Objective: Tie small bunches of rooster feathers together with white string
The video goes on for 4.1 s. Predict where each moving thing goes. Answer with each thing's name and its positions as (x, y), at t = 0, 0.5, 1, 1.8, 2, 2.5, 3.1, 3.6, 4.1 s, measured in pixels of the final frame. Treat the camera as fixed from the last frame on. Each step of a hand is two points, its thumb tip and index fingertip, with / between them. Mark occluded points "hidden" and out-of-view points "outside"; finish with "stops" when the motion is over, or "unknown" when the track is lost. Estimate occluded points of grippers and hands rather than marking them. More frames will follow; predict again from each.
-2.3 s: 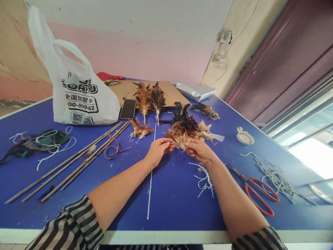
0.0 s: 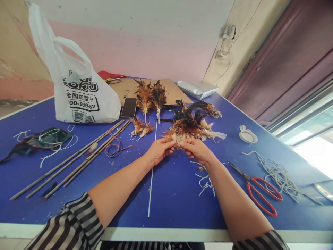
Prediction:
right hand: (180, 144)/(182, 148) (186, 139)/(189, 143) (179, 143)/(179, 147) (180, 148)/(172, 148) (181, 145)/(177, 142) (177, 147)/(179, 150) (177, 149)/(181, 150) (178, 151)/(179, 155) (175, 153)/(174, 154)

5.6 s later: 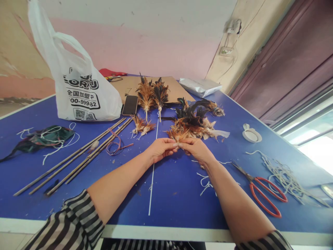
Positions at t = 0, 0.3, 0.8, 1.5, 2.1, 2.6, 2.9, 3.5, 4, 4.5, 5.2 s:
left hand: (179, 146)/(176, 144) (181, 148)/(178, 147) (177, 142)/(177, 142) (172, 141)/(173, 140) (173, 141)/(173, 140) (177, 144)/(177, 145) (178, 144)/(178, 145) (175, 144)/(174, 144) (171, 140)/(171, 139) (174, 143)/(175, 142) (175, 142)/(175, 141)
right hand: (179, 145)/(178, 148) (179, 143)/(178, 145) (183, 137)/(182, 137) (185, 142)/(184, 141) (180, 142)/(180, 146) (178, 142)/(180, 144) (177, 142)/(178, 144) (178, 145)/(178, 147) (181, 142)/(183, 146) (177, 143)/(178, 146) (181, 145)/(181, 148)

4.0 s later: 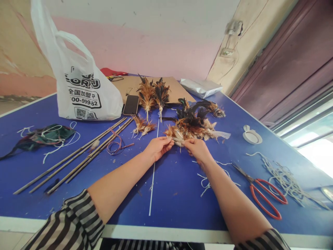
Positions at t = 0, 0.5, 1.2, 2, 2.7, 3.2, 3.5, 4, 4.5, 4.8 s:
small bunch of brown rooster feathers: (173, 135) (175, 135) (177, 136) (177, 137) (179, 139) (178, 138) stops
left hand: (172, 140)/(172, 139) (175, 143)/(176, 142) (176, 142)/(176, 141) (176, 141)/(175, 142) (179, 146)/(178, 147) (180, 144)/(180, 145) (180, 145)/(180, 145) (179, 147)/(180, 146) (178, 143)/(177, 142) (178, 143)/(178, 143)
right hand: (182, 142)/(184, 146) (178, 144)/(178, 147) (182, 145)/(182, 148) (185, 141)/(185, 144) (182, 142)/(183, 145) (182, 139)/(183, 142) (181, 140)/(182, 141) (181, 140)/(183, 136) (181, 142)/(179, 145) (180, 141)/(180, 143)

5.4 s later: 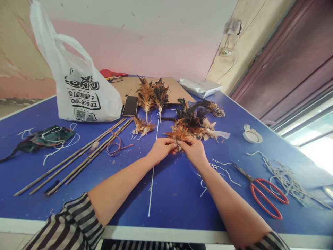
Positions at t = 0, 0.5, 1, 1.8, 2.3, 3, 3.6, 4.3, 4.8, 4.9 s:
left hand: (179, 145)/(180, 146) (174, 143)/(177, 141) (177, 144)/(179, 144) (180, 152)/(184, 153) (181, 152)/(182, 153) (175, 143)/(175, 142) (178, 145)/(175, 147) (179, 146)/(179, 148) (183, 153)/(182, 156) (183, 154)/(182, 157)

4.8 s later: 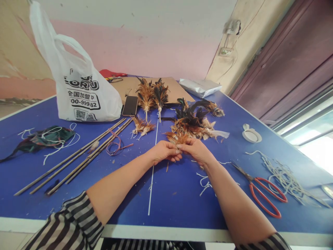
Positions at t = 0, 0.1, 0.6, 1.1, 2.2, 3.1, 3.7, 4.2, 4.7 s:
small bunch of brown rooster feathers: (177, 140) (177, 140) (176, 140) (176, 141) (176, 136) (167, 132) (169, 133) stops
left hand: (182, 152)/(181, 155) (183, 153)/(181, 156) (182, 151)/(182, 152) (182, 152)/(182, 155) (178, 144)/(180, 145) (171, 139)/(172, 138) (172, 139)/(173, 139) stops
right hand: (178, 146)/(175, 145) (177, 147)/(176, 147) (179, 145)/(178, 145) (179, 146)/(176, 146) (178, 145)/(181, 133) (184, 141)/(183, 142) (185, 140)/(185, 142) (181, 142)/(183, 141) (179, 144)/(179, 141)

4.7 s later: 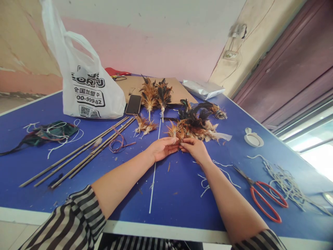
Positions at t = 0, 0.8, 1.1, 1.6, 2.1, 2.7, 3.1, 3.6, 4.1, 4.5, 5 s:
small bunch of brown rooster feathers: (174, 133) (175, 131) (175, 133) (175, 133) (176, 134) (176, 132) (172, 131) (177, 131) (172, 129) (171, 129) (169, 127)
brown and cream rooster feather: hidden hidden hidden hidden hidden hidden hidden hidden hidden (183, 139) (191, 130)
left hand: (177, 140)/(178, 139) (177, 140)/(180, 139) (179, 143)/(180, 141) (178, 142)/(179, 141) (179, 143)/(179, 142) (178, 139)/(180, 138) (174, 136)/(175, 136) (179, 140)/(179, 140) (173, 137)/(174, 137) (173, 136)/(174, 136) (170, 135)/(172, 134)
right hand: (181, 145)/(182, 142) (187, 139)/(190, 140) (186, 138)/(186, 138) (195, 134)/(197, 135) (206, 129)/(206, 129) (190, 134)/(191, 135) (196, 131)/(197, 132) (189, 134)/(190, 135) (189, 139)/(190, 145) (183, 146)/(182, 148) (189, 139)/(191, 141)

